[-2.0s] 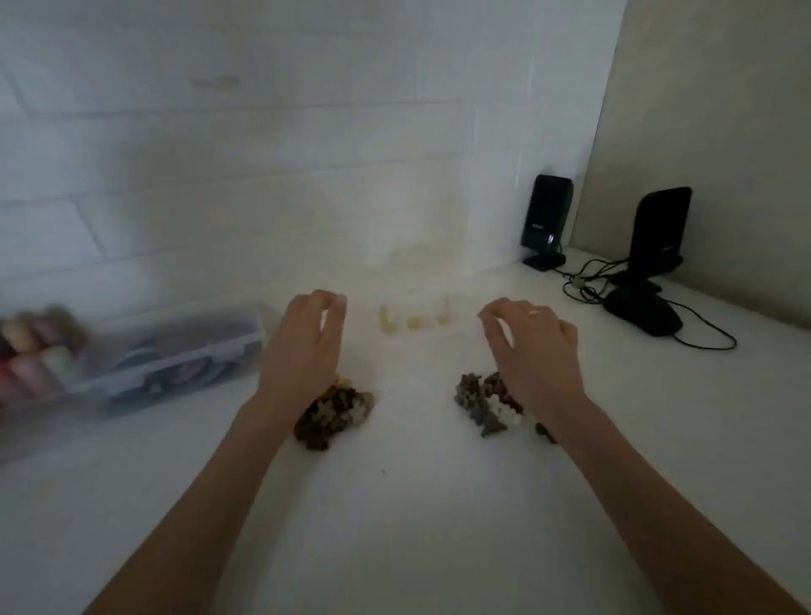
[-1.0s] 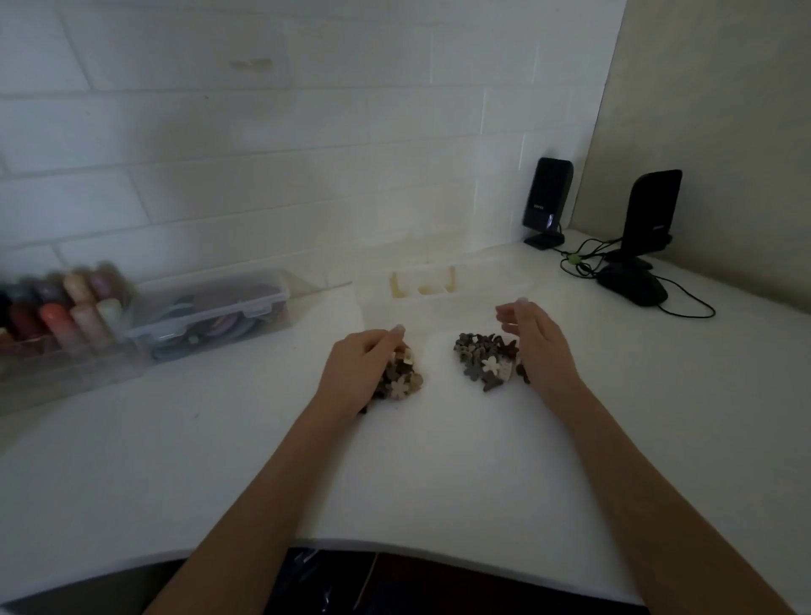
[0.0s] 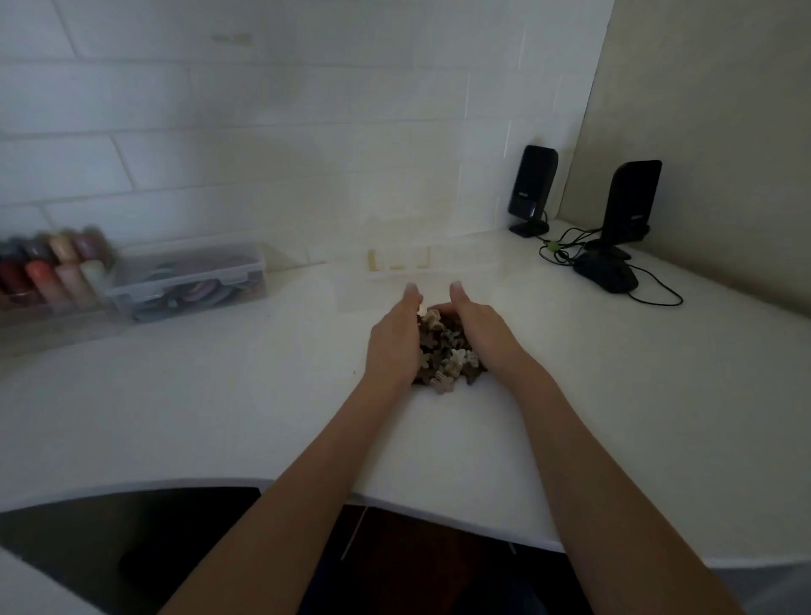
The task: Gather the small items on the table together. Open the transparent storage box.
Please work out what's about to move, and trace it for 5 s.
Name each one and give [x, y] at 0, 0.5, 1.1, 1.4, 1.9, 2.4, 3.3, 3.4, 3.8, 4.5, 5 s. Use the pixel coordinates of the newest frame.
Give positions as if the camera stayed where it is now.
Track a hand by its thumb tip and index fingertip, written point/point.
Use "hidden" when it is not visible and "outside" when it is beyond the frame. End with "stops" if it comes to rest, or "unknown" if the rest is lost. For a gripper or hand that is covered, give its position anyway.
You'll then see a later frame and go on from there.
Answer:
clear storage box with yellow handle: [405, 276] [405, 276] [405, 276] [405, 276] [397, 294] [387, 313] [421, 280] [424, 277] [448, 275] [445, 270] [440, 268]
pile of small hair clips: [446, 353] [449, 377] [454, 359] [443, 384] stops
cream claw clip: hidden hidden hidden [465, 341] [465, 341] [465, 341] [465, 341] [465, 341] [461, 327] [350, 314] [344, 323]
left hand: [409, 282]/[426, 293] [402, 290]/[441, 306] [440, 293]/[458, 296] [321, 265]/[312, 265] [311, 257]/[315, 294] [308, 293]/[299, 297] [315, 268]/[314, 249] [322, 265]/[320, 245] [347, 262]/[344, 236] [346, 277]/[354, 257] [351, 268]/[362, 257]
right hand: [452, 278]/[422, 309] [459, 306]/[444, 306] [427, 378]/[439, 303] [508, 266]/[515, 255] [496, 258]/[473, 280] [467, 295]/[462, 303] [488, 329]/[504, 322] [483, 328]/[491, 329] [449, 329]/[446, 317] [357, 312]/[351, 302] [401, 346]/[395, 340]

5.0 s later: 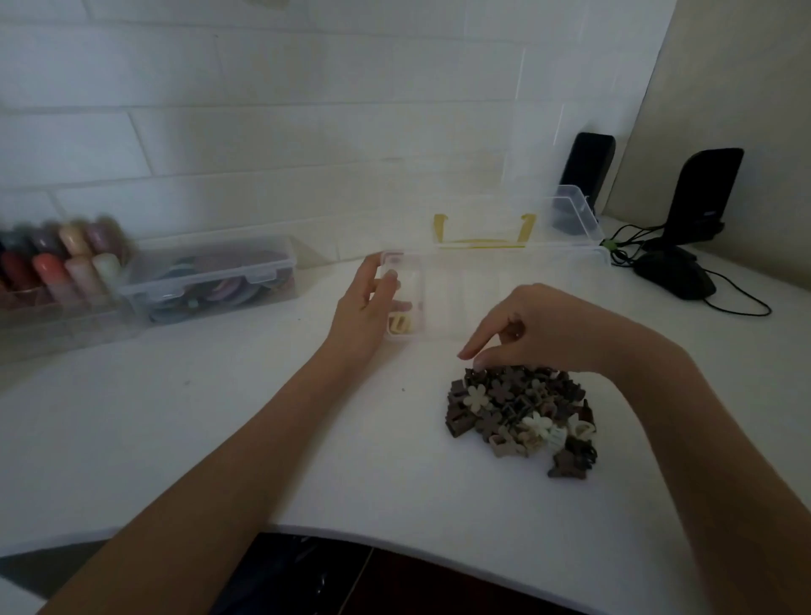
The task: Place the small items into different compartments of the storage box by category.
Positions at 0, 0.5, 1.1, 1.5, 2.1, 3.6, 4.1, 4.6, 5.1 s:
clear storage box with yellow handle: [494, 269] [495, 275] [493, 270] [512, 278] [486, 275] [498, 284] [499, 283] [517, 293] [517, 292]
dark brown claw clip: [474, 377] [466, 373] [435, 326] [419, 314] [395, 354] stops
brown square claw clip: [459, 422] [459, 422] [459, 422] [459, 422] [459, 422] [459, 422] [441, 384] [428, 293] [429, 329]
left hand: [402, 267]/[413, 255] [392, 267]/[405, 258] [396, 269]/[407, 260] [409, 279]/[420, 280] [389, 269]/[399, 263] [393, 264]/[399, 273] [397, 265]/[401, 277] [418, 274]/[416, 290] [418, 281]/[419, 294]
right hand: [463, 362]/[454, 354] [464, 363]/[460, 362] [436, 328]/[432, 308] [425, 309]/[417, 284] [432, 371]/[429, 366] [434, 389]/[433, 384] [431, 363]/[439, 368] [435, 291]/[448, 304] [441, 288]/[437, 290]

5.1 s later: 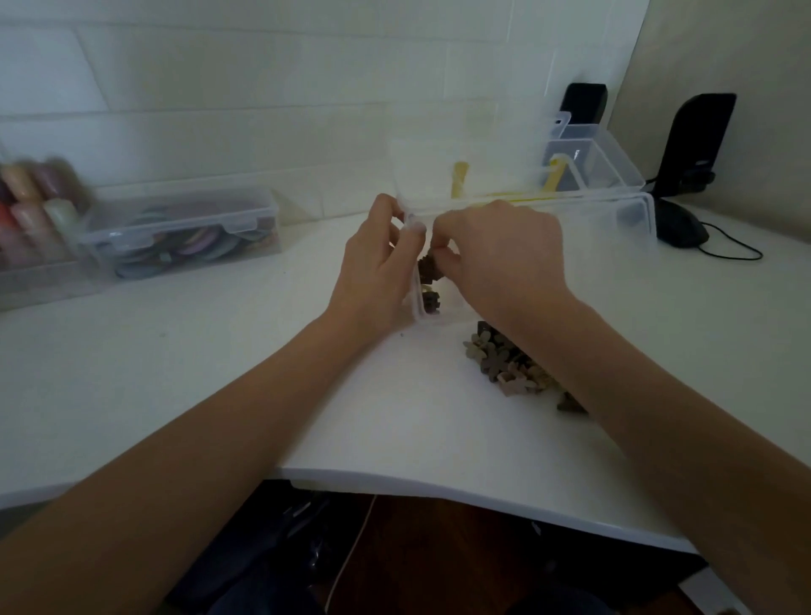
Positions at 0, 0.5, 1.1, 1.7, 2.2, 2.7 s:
clear storage box with yellow handle: [526, 218] [498, 221] [497, 223] [502, 222] [526, 227] [490, 221]
brown square claw clip: [430, 266] [403, 272] [403, 272] [403, 272] hidden hidden
brown square claw clip: hidden [487, 329] [485, 326] [422, 234] [424, 267] [397, 258]
left hand: [417, 213]/[418, 228] [384, 208]/[385, 228] [383, 208]/[386, 224] [398, 215]/[390, 233] [414, 217]/[412, 235] [389, 221]/[384, 230]
right hand: [441, 223]/[436, 228] [430, 280]/[432, 277] [467, 318]/[461, 313] [425, 231]/[420, 222] [416, 232]/[411, 234] [425, 329]/[425, 326]

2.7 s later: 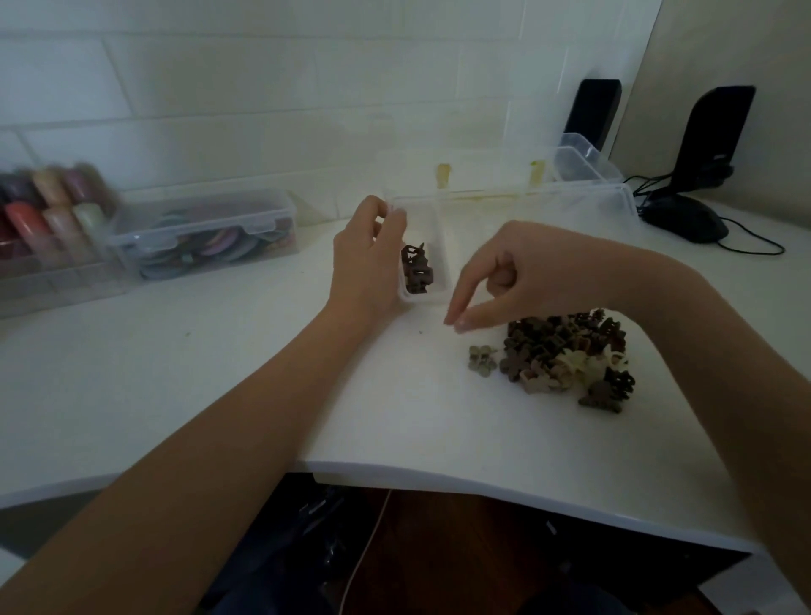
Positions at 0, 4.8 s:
left hand: [407, 219]/[401, 228] [398, 234]/[394, 221]
right hand: [446, 325]/[446, 323] [471, 231]/[453, 211]

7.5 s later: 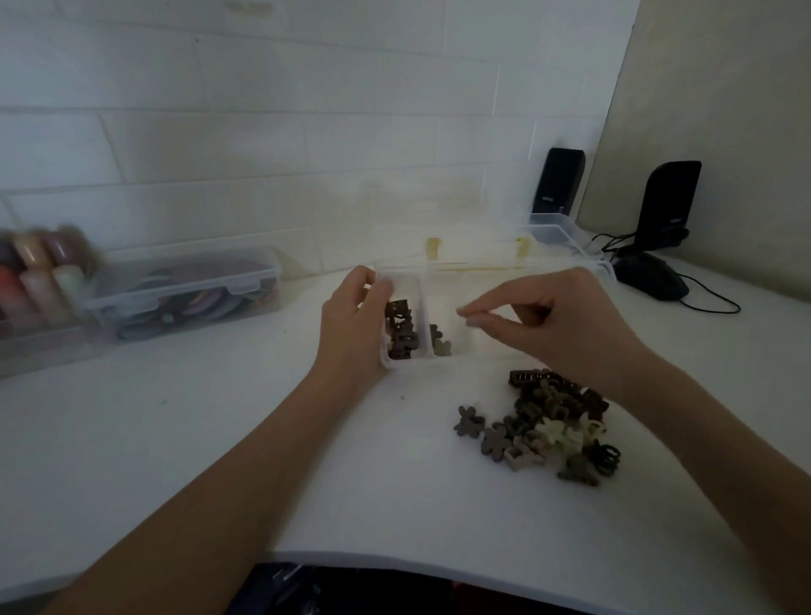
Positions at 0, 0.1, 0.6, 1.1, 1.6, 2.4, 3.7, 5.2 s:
clear storage box with yellow handle: [492, 289] [491, 289] [491, 291] [504, 290] [516, 294] [469, 285] [525, 296] [495, 292]
taupe flower clip: [469, 421] [469, 421] [466, 417] [468, 293] [459, 323] [423, 319] [423, 319] hidden
taupe flower clip: [495, 441] [495, 441] [495, 441] [495, 441] [495, 441] [495, 441] [463, 324] [446, 324]
taupe flower clip: hidden hidden hidden hidden hidden hidden [509, 424] [488, 321]
left hand: [383, 276]/[386, 294] [383, 277]/[386, 297] [383, 276]/[383, 295] [394, 278]/[391, 304] [404, 278]/[408, 304] [368, 274]/[377, 291] [413, 285]/[418, 307] [395, 286]/[391, 298]
right hand: [467, 314]/[453, 307] [473, 358]/[457, 351] [451, 410]/[445, 407] [478, 294]/[467, 290] [485, 318]/[477, 332] [487, 427]/[465, 413] [481, 334]/[484, 336] [492, 306]/[487, 308]

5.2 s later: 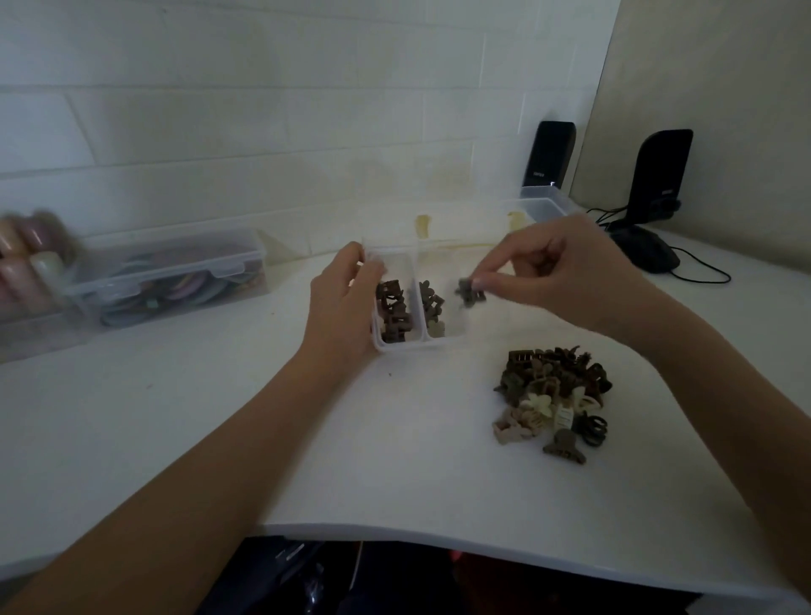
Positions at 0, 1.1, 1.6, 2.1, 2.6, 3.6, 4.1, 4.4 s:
clear storage box with yellow handle: [482, 266] [475, 269] [470, 267] [484, 268] [508, 273] [471, 265] [460, 260] [466, 264]
taupe flower clip: [470, 292] [430, 299] [430, 299] [430, 299] hidden hidden hidden hidden
taupe flower clip: [509, 385] [509, 385] [512, 389] [483, 322] [451, 305] [421, 303] stops
dark brown flower clip: hidden hidden hidden [509, 375] [509, 375] [509, 375] [506, 374] [487, 356]
left hand: [379, 263]/[377, 275] [370, 260]/[367, 279] [374, 264]/[375, 279] [377, 261]/[372, 285] [397, 264]/[391, 284] [360, 259]/[355, 279] stops
right hand: [474, 276]/[471, 279] [473, 333]/[474, 332] [504, 380]/[490, 377] [482, 306]/[475, 311] [444, 301]/[444, 298] [473, 352]/[464, 349] [494, 368]/[491, 365] [475, 344]/[474, 347]

